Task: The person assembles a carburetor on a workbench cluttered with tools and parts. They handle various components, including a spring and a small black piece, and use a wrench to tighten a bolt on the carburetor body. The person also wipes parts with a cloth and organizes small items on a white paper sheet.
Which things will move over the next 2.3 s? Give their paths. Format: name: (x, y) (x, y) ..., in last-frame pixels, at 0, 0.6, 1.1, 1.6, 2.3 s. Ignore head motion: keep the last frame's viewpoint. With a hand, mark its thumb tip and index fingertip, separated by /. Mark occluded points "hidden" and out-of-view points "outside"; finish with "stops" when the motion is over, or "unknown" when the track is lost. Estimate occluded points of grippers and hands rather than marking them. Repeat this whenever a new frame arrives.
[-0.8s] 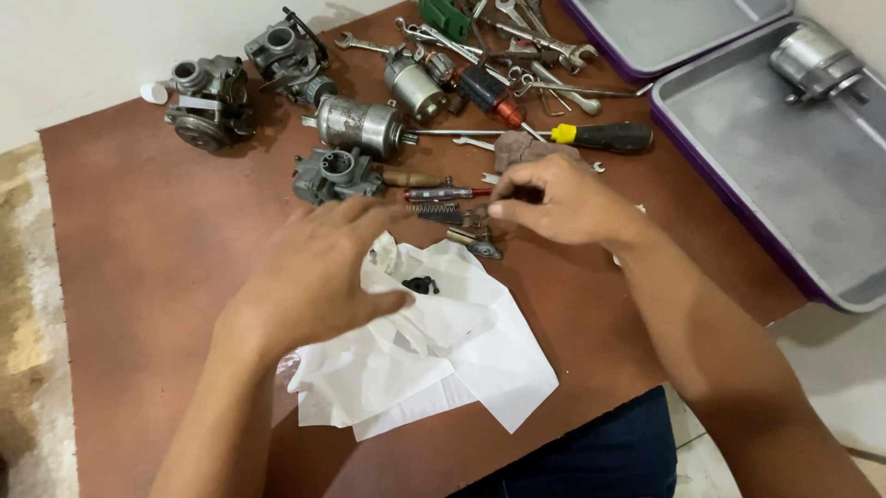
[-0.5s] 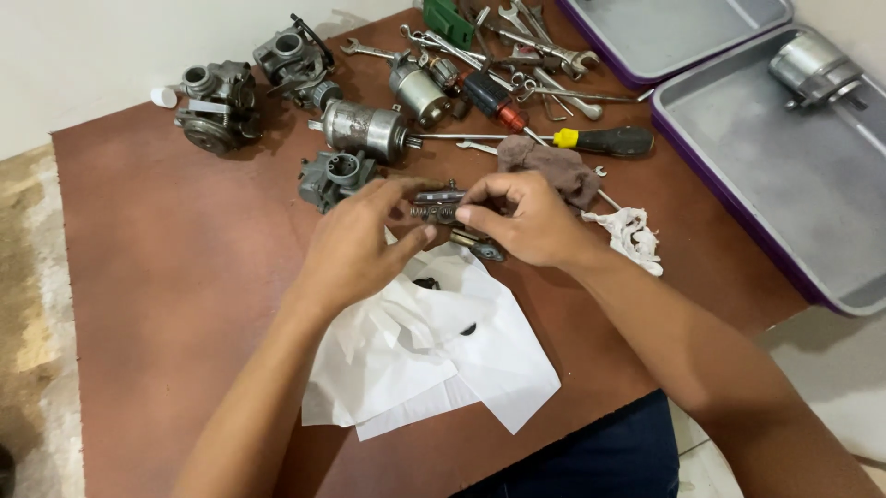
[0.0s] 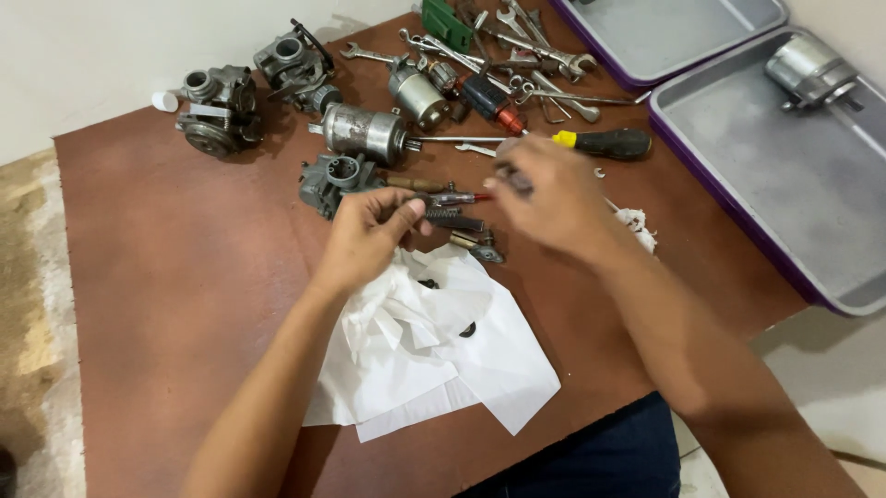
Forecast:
small metal carburetor part: (421, 202) (419, 190) hidden hidden (391, 178)
brown cloth rag: (518, 177) (509, 167) (426, 205) (420, 205) (438, 176)
left hand: (420, 205)/(429, 210) (407, 196)/(424, 183) (404, 205)/(392, 159) (392, 203)/(380, 157) (384, 194)/(371, 154)
right hand: (495, 184)/(500, 171) (523, 167)/(530, 156) (415, 202)/(403, 174) (409, 195)/(401, 189) (430, 157)/(415, 139)

